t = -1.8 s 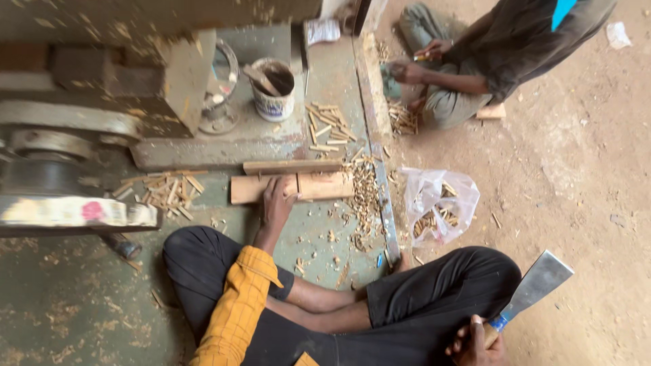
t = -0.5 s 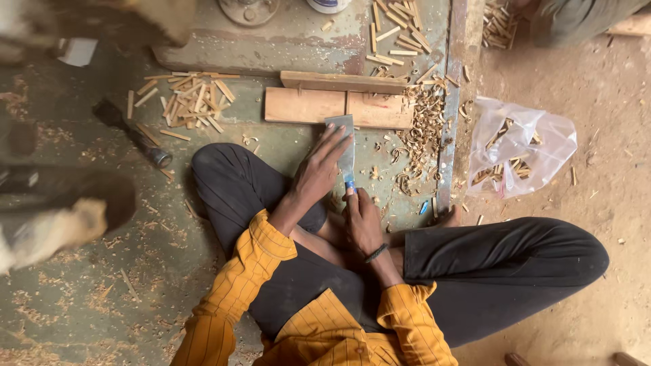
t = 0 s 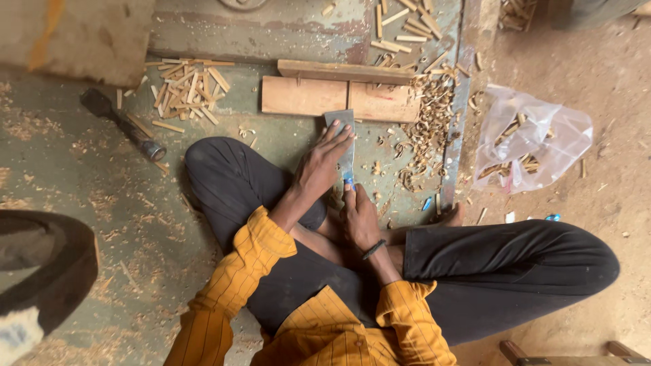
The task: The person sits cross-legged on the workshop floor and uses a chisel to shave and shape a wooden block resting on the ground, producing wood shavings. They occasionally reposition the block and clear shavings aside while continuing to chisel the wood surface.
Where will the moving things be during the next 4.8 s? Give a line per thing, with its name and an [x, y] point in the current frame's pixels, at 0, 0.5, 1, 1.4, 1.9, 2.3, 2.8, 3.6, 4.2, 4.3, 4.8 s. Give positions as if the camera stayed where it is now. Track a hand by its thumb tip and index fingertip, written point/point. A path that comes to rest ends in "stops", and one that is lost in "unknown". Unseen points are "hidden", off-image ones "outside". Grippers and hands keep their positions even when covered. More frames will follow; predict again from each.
wide flat chisel with blue collar: [347, 167] [343, 138] [345, 163] [345, 149] [342, 169] [344, 155] [342, 160] [355, 148] [440, 187] [434, 184] [405, 184]
small thin wooden stick: [348, 96] [348, 96] [348, 96] [348, 96] [348, 96] [348, 96] [348, 96] [344, 107] [342, 116] [305, 123] [302, 110]
left hand: [328, 156]/[350, 136] [330, 131]/[350, 104] [329, 152]/[351, 131] [329, 132]/[350, 111] [327, 154]/[351, 134] [333, 143]/[351, 120] [335, 150]/[350, 125] [317, 128]/[322, 98] [338, 125]/[330, 122] [299, 131]/[291, 124] [312, 105]/[312, 91]
right hand: [349, 185]/[347, 199] [344, 155]/[342, 168] [346, 183]/[344, 197] [344, 166]/[343, 181] [341, 190]/[341, 194] [345, 171]/[343, 186] [342, 179]/[340, 194] [359, 172]/[355, 198] [411, 211]/[414, 223] [407, 208]/[410, 221] [383, 212]/[384, 221]

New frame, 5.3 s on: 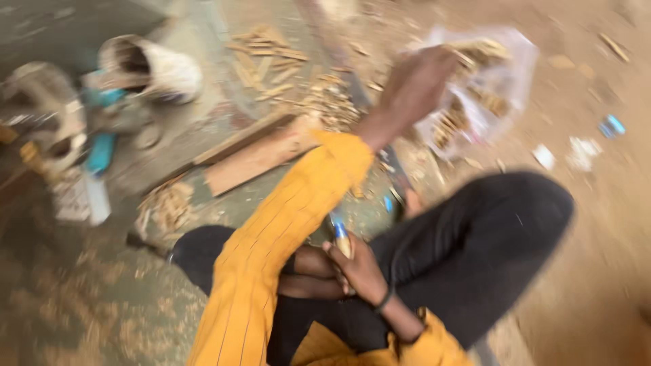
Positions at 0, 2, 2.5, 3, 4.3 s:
wide flat chisel with blue collar: [335, 221] [333, 193] [333, 187] [334, 181] [331, 185]
right hand: [327, 245]/[336, 252] [327, 217]/[337, 229] unknown

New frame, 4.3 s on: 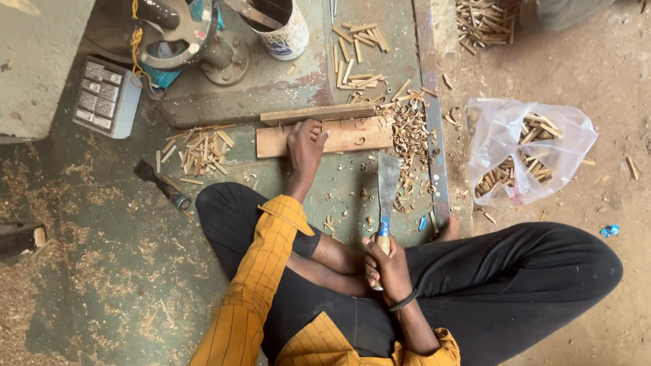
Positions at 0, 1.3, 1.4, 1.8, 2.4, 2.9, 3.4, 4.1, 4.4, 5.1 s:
wide flat chisel with blue collar: [386, 208] [387, 200] [387, 203] [380, 205] [330, 196] [332, 197] [333, 195] [333, 184] [331, 171] [335, 180]
small thin wooden stick: [321, 127] [328, 124] [328, 127] [332, 127] [335, 132] stops
left hand: [327, 131]/[319, 126] [327, 130]/[321, 129] [327, 131]/[322, 131] [331, 130]/[327, 123] [330, 179]/[323, 156] [340, 179]/[331, 157] [341, 174]/[335, 156] [340, 170]/[336, 153] [337, 156]/[334, 143] [340, 163]/[338, 148]
right hand: [366, 240]/[372, 244] [378, 242]/[378, 240] [378, 242]/[378, 240] [369, 237]/[371, 234] [334, 221]/[338, 222] [331, 218]/[336, 222] [330, 216]/[337, 222] [331, 203]/[338, 209] [327, 185]/[335, 195] [332, 195]/[341, 204]

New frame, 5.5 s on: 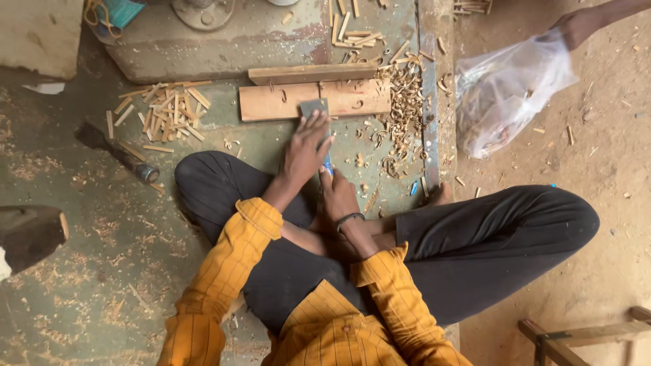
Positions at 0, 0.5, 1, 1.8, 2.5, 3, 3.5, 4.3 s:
wide flat chisel with blue collar: [323, 153] [322, 138] [397, 169] [387, 167] [330, 154] [330, 143] [329, 151] [328, 150]
small thin wooden stick: [319, 91] [320, 92] [320, 92] [319, 105] [322, 91] stops
left hand: [329, 136]/[327, 116] [330, 119]/[329, 104] [316, 104]/[308, 96] [322, 114]/[317, 109] [337, 150]/[334, 131] [334, 137]/[332, 117] [335, 144]/[332, 122] [331, 141]/[332, 121]
right hand: [323, 166]/[327, 177] [320, 148]/[325, 161] [382, 188]/[380, 205] [366, 191]/[371, 199] [333, 168]/[332, 180] [334, 163]/[337, 172] [332, 167]/[334, 176] [328, 164]/[331, 174]

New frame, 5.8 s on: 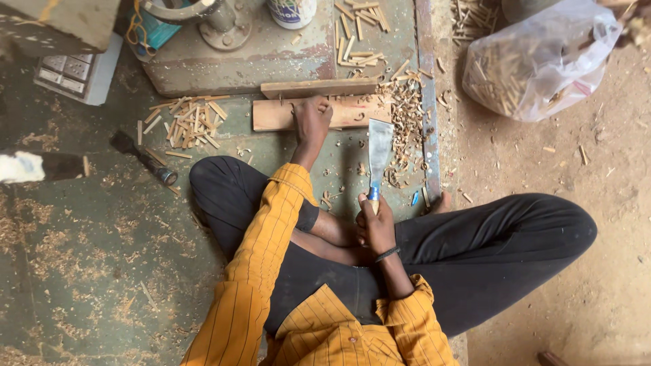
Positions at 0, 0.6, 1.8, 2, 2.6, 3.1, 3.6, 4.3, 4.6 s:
wide flat chisel with blue collar: [376, 175] [333, 172] [394, 174] [390, 171] [408, 152] [427, 157] [553, 168] [500, 165] [483, 169]
small thin wooden stick: [328, 103] [327, 108] [330, 107] [321, 117] [361, 179] hidden hidden hidden hidden
left hand: [332, 103]/[328, 101] [336, 164]/[333, 144] [333, 112]/[325, 103] [330, 116]/[324, 111] [358, 175]/[360, 167] [219, 137]/[221, 123] [198, 127]/[197, 112] [377, 47]/[383, 45] [381, 41]/[386, 32]
right hand: [362, 197]/[364, 205] [334, 186]/[337, 192] [392, 191]/[377, 206] [387, 186]/[373, 202] [386, 178]/[393, 170] [403, 176]/[400, 184] [520, 177]/[506, 189] [480, 187]/[465, 193] [467, 189]/[458, 197]

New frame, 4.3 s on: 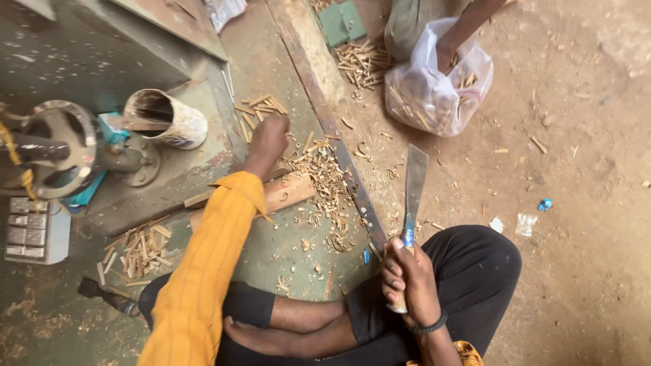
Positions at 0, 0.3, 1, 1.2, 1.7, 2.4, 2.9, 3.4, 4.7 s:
wide flat chisel with blue collar: [411, 213] [398, 221] [384, 212] [383, 222] [343, 229] [338, 239] [293, 247] [278, 250] [283, 246]
left hand: [282, 130]/[287, 126] [270, 133]/[272, 124] [250, 207]/[242, 201] [256, 204]/[248, 200] [252, 202]/[240, 192] [265, 210]/[229, 190] [256, 224]/[247, 205] [253, 240]/[256, 221] [267, 248]/[276, 225]
right hand: [398, 243]/[390, 251] [388, 248]/[386, 256] [373, 240]/[371, 238] [365, 249]/[363, 235] [338, 262]/[342, 253] [333, 264]/[339, 266] [300, 265]/[299, 271] [282, 266]/[295, 276] [286, 262]/[297, 272]

